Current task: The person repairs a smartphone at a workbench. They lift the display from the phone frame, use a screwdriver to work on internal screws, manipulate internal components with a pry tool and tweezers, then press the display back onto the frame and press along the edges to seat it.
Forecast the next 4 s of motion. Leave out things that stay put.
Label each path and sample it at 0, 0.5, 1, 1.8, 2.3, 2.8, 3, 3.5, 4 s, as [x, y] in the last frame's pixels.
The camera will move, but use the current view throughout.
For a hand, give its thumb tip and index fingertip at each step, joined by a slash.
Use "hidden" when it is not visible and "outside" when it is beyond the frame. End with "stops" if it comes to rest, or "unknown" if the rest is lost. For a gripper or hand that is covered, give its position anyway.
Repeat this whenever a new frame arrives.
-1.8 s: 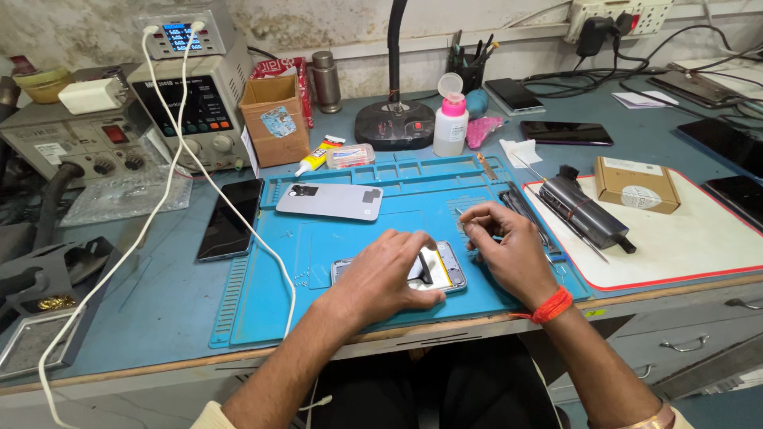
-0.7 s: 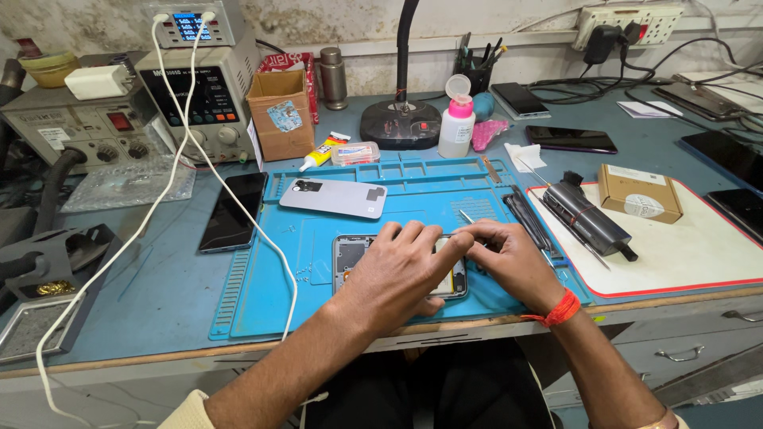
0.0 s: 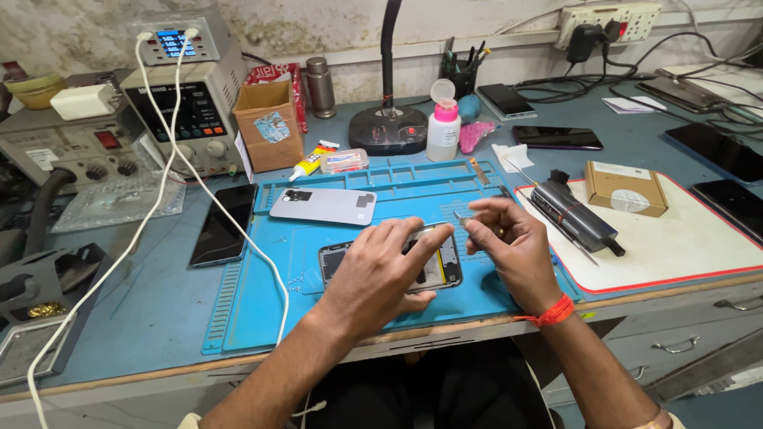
small silver metal phone part: [463, 223] [455, 235] [454, 239] [469, 226] [465, 229] [461, 234] [456, 237] [457, 226] [456, 231]
left hand: [427, 302]/[447, 223] [428, 300]/[442, 225] [425, 303]/[439, 228] [434, 295]/[447, 230] [433, 295]/[450, 236] [428, 296]/[447, 238] [421, 296]/[442, 241] [420, 295]/[439, 236] [421, 297]/[441, 234]
right hand: [472, 227]/[471, 212] [462, 237]/[462, 230] [459, 243]/[459, 237] [479, 231]/[478, 215] [473, 233]/[472, 224] [468, 238]/[467, 229] [462, 241]/[461, 234] [469, 237]/[466, 229] [463, 243]/[462, 233]

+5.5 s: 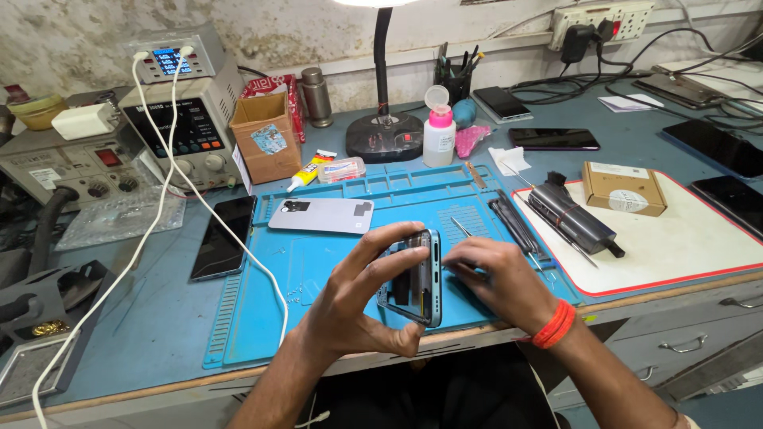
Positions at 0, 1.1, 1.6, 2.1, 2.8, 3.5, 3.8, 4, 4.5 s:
opened smartphone with exposed battery: [411, 276] [428, 329] [427, 329] [422, 334] [397, 298] [394, 254] [398, 259] [406, 262] [410, 278]
left hand: [420, 326]/[422, 249] [461, 364]/[452, 332] [459, 366]/[449, 336] [459, 376]/[450, 350] [331, 292]/[421, 266] [391, 341]/[438, 253] [390, 362]/[452, 269] [397, 380]/[464, 281] [389, 400]/[462, 269]
right hand: [455, 273]/[445, 259] [459, 349]/[466, 327] [457, 345]/[462, 322] [456, 358]/[459, 338] [452, 341]/[462, 346] [464, 305]/[438, 290] [470, 310]/[445, 289] [473, 311]/[450, 298] [483, 318]/[448, 304]

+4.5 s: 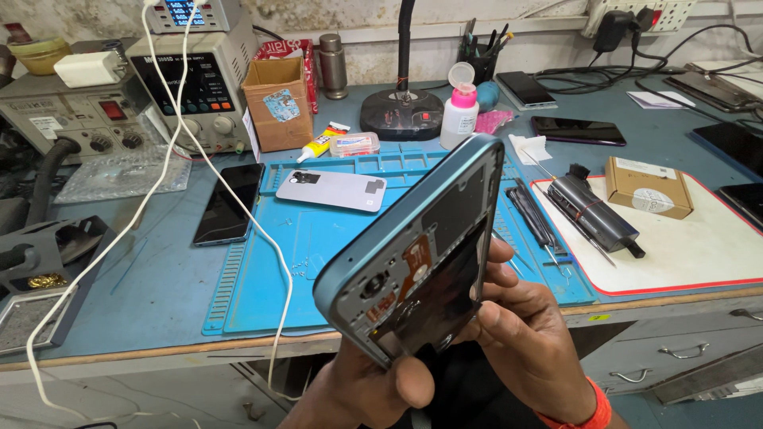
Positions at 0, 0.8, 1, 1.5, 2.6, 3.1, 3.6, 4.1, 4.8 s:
opened smartphone with exposed battery: [423, 262] [381, 220] [381, 218] [378, 219] [374, 229] [376, 235] stops
small silver metal phone part: hidden hidden hidden hidden [458, 255] [456, 244] [442, 251] [443, 255] [459, 250]
left hand: [403, 386]/[482, 256] [361, 277]/[426, 211] [363, 276]/[425, 208] [362, 276]/[422, 209] [305, 203]/[371, 195] [309, 211]/[374, 203] [315, 213]/[384, 207] [315, 214]/[381, 205] [312, 214]/[378, 198]
right hand: [491, 309]/[456, 292] [446, 273]/[423, 262] [444, 271]/[421, 261] [445, 272]/[422, 257] [465, 263]/[454, 251] [464, 253]/[456, 230] [451, 262]/[458, 248] [449, 264]/[457, 254] [469, 255]/[470, 236]

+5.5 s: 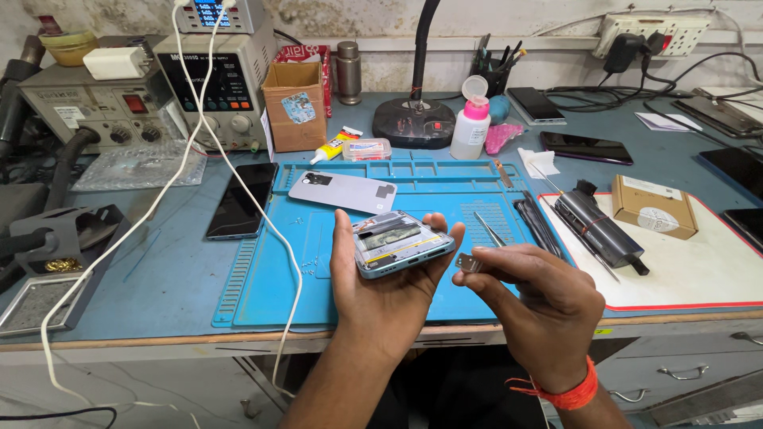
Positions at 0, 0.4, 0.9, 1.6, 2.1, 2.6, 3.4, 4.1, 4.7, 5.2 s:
opened smartphone with exposed battery: [397, 243] [394, 244] [389, 246] [375, 244] [372, 244] [385, 231] [423, 253] [400, 207] [416, 218] [402, 223]
small silver metal phone part: [469, 263] [474, 261] [453, 265] [456, 265] hidden hidden hidden hidden hidden hidden
left hand: [331, 212]/[406, 215] [328, 211]/[398, 214] [325, 216]/[390, 208] [316, 222]/[382, 203] [316, 222]/[381, 206] [342, 206]/[395, 185] [399, 227]/[426, 230] [355, 211]/[421, 186] [378, 229]/[430, 202] [361, 216]/[409, 200]
right hand: [468, 274]/[481, 249] [472, 276]/[486, 249] [457, 281]/[470, 260] [454, 278]/[468, 258] [461, 275]/[458, 258] [499, 255]/[505, 246] [447, 311]/[438, 271] [442, 279]/[444, 232] [442, 281]/[434, 262] [441, 282]/[438, 243]

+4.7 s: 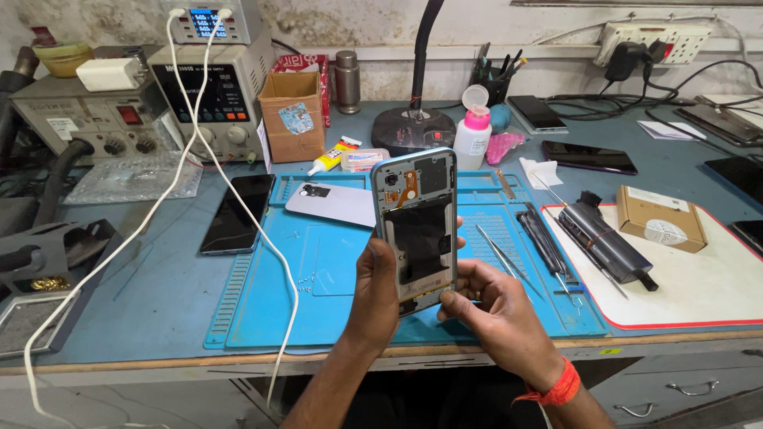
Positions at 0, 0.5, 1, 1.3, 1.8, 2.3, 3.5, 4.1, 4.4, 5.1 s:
opened smartphone with exposed battery: [416, 231] [402, 236] [402, 274] [396, 267] [401, 262] stops
black precision screwdriver: [540, 243] [540, 243] [540, 243] [540, 243] [533, 231] [544, 209] [499, 245] [479, 246] stops
left hand: [377, 244]/[431, 215] [360, 230]/[409, 212] [373, 266]/[398, 251] [375, 255]/[371, 228] [361, 260]/[344, 219] [315, 285]/[310, 273] [299, 295]/[292, 289] [412, 293]/[411, 269] [422, 294]/[422, 247] [427, 295]/[428, 247]
right hand: [443, 296]/[435, 275] [443, 297]/[439, 256] [427, 331]/[430, 289] [415, 324]/[425, 290] [522, 241]/[531, 218] [542, 215]/[550, 184] [494, 255]/[508, 190] [476, 254]/[504, 191] [478, 248]/[505, 187] [474, 253]/[485, 186]

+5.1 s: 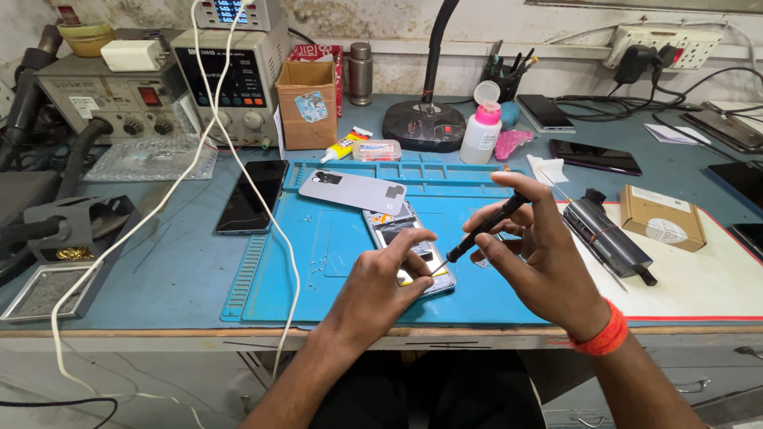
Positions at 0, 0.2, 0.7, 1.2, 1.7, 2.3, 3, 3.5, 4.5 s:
black precision screwdriver: [484, 229] [480, 231] [477, 228] [459, 232] [448, 235] [449, 231] [454, 234] [453, 228] [444, 232]
left hand: [432, 283]/[435, 237] [436, 279]/[436, 237] [434, 283]/[434, 241] [424, 286]/[435, 240] [364, 257]/[372, 230] [322, 264]/[316, 261] [318, 268]/[317, 263] [319, 264]/[312, 261] [305, 281]/[307, 268]
right hand: [480, 243]/[494, 178] [478, 246]/[487, 184] [473, 242]/[482, 179] [461, 246]/[458, 189] [436, 241]/[432, 186] [435, 239]/[436, 182] [444, 245]/[444, 202] [450, 241]/[466, 199] [435, 245]/[430, 200]

